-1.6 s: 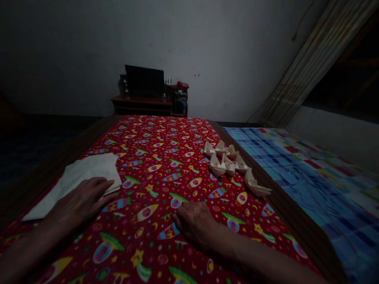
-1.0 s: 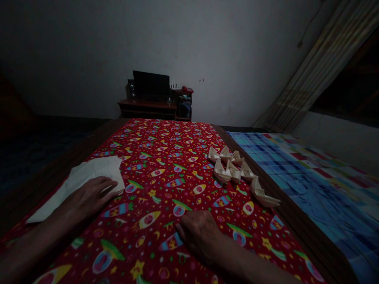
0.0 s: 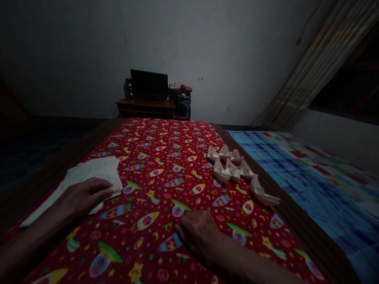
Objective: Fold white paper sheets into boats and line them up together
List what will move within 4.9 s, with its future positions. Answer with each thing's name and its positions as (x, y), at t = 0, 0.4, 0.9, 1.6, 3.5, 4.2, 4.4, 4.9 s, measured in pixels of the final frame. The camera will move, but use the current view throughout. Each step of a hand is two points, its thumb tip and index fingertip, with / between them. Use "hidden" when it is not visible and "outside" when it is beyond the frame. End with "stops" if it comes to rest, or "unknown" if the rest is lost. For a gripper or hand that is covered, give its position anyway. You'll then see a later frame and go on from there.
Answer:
left hand: (112, 190)/(110, 188) (117, 192)/(116, 190) (116, 187)/(113, 187) (114, 188)/(110, 187) (120, 192)/(118, 191) (116, 188)/(115, 188) (118, 191)/(116, 189) (117, 187)/(114, 186)

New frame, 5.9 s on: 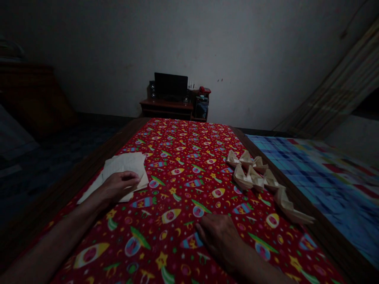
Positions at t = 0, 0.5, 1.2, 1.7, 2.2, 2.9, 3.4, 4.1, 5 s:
white paper sheet: (126, 169) (126, 169) (129, 167) (177, 203) (189, 218) (191, 199) (186, 199) (187, 197) (186, 201)
left hand: (142, 180)/(138, 182) (141, 181)/(137, 183) (144, 180)/(142, 182) (196, 245)/(207, 219) (168, 232)/(188, 223) (176, 204)/(169, 213) (171, 204)/(175, 195) (191, 227)/(201, 213) (168, 225)/(176, 204)
right hand: (200, 227)/(204, 234) (200, 226)/(204, 233) (200, 225)/(201, 226) (202, 233)/(191, 230) (218, 234)/(207, 227) (207, 205)/(209, 215) (202, 200)/(206, 206) (202, 199)/(206, 204) (206, 238)/(200, 210)

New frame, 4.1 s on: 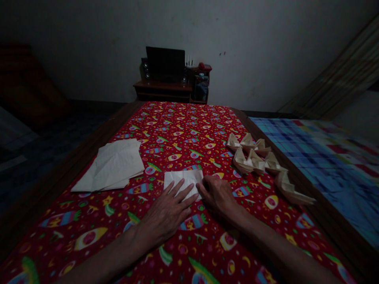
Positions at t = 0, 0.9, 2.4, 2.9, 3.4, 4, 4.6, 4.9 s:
left hand: (188, 210)/(199, 197) (166, 209)/(173, 190) (175, 203)/(186, 190) (174, 202)/(186, 189) (190, 218)/(198, 199) (185, 217)/(193, 200) (160, 209)/(169, 199) (168, 202)/(175, 192)
right hand: (200, 184)/(204, 188) (204, 220)/(198, 194) (198, 177)/(198, 170) (199, 177)/(197, 172) (199, 177)/(197, 172) (194, 222)/(188, 198) (192, 208)/(190, 199) (181, 205)/(174, 197)

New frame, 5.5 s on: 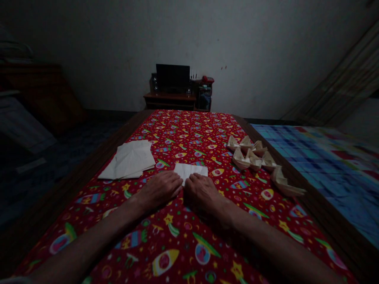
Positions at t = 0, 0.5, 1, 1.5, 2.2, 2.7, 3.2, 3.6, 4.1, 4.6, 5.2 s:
white paper sheet: (191, 173) (192, 170) (194, 180) (193, 177) stops
left hand: (179, 188)/(182, 186) (175, 172)/(174, 150) (184, 195)/(198, 187) (186, 190)/(193, 189) (186, 172)/(183, 171) (190, 172)/(192, 168) (201, 190)/(204, 176) (198, 188)/(202, 175) (187, 187)/(189, 173) (189, 182)/(191, 169) (185, 183)/(184, 169)
right hand: (190, 189)/(188, 188) (203, 167)/(200, 170) (206, 178)/(202, 169) (207, 190)/(199, 190) (205, 175)/(206, 183) (204, 175)/(207, 182) (206, 174)/(207, 182) (203, 182)/(200, 180) (202, 203)/(200, 183) (202, 183)/(202, 171) (203, 178)/(205, 178)

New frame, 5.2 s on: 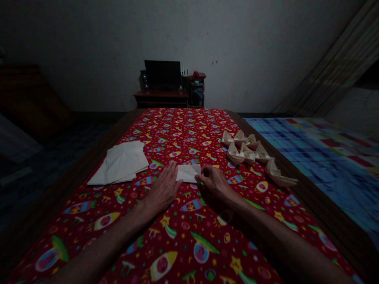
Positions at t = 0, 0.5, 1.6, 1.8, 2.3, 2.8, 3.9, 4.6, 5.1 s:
white paper sheet: (189, 174) (190, 174) (192, 172) (192, 181) (191, 182) (192, 181) (191, 182) (190, 183) (194, 191)
left hand: (182, 182)/(179, 167) (182, 182)/(182, 166) (180, 182)/(185, 175) (183, 200)/(185, 200) (185, 195)/(181, 201) (185, 191)/(180, 196) (193, 218)/(196, 197) (181, 206)/(186, 195) (174, 191)/(184, 187)
right hand: (199, 175)/(201, 175) (201, 178)/(200, 170) (199, 183)/(197, 185) (197, 201)/(195, 200) (199, 197)/(200, 199) (200, 195)/(200, 197) (204, 206)/(199, 204) (204, 181)/(205, 174) (207, 214)/(202, 212)

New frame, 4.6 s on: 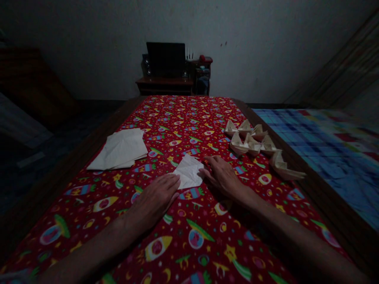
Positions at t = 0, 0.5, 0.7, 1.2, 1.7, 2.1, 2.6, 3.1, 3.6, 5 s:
white paper sheet: (189, 172) (192, 181) (189, 178) (186, 175) (183, 175) (182, 174) (182, 174) (182, 174) (184, 172) (188, 178)
left hand: (178, 194)/(184, 183) (172, 180)/(183, 176) (168, 194)/(188, 184) (170, 195)/(186, 184) (168, 200)/(186, 186) (185, 191)/(181, 195) (184, 191)/(181, 192) (183, 190)/(190, 181) (182, 195)/(190, 186) (185, 182)/(186, 164)
right hand: (203, 171)/(204, 164) (204, 203)/(199, 201) (199, 205)/(196, 198) (197, 189)/(195, 192) (191, 176)/(193, 182) (189, 177)/(193, 180) (190, 178)/(193, 181) (190, 177)/(194, 180) (194, 188)/(190, 185) (198, 180)/(204, 177)

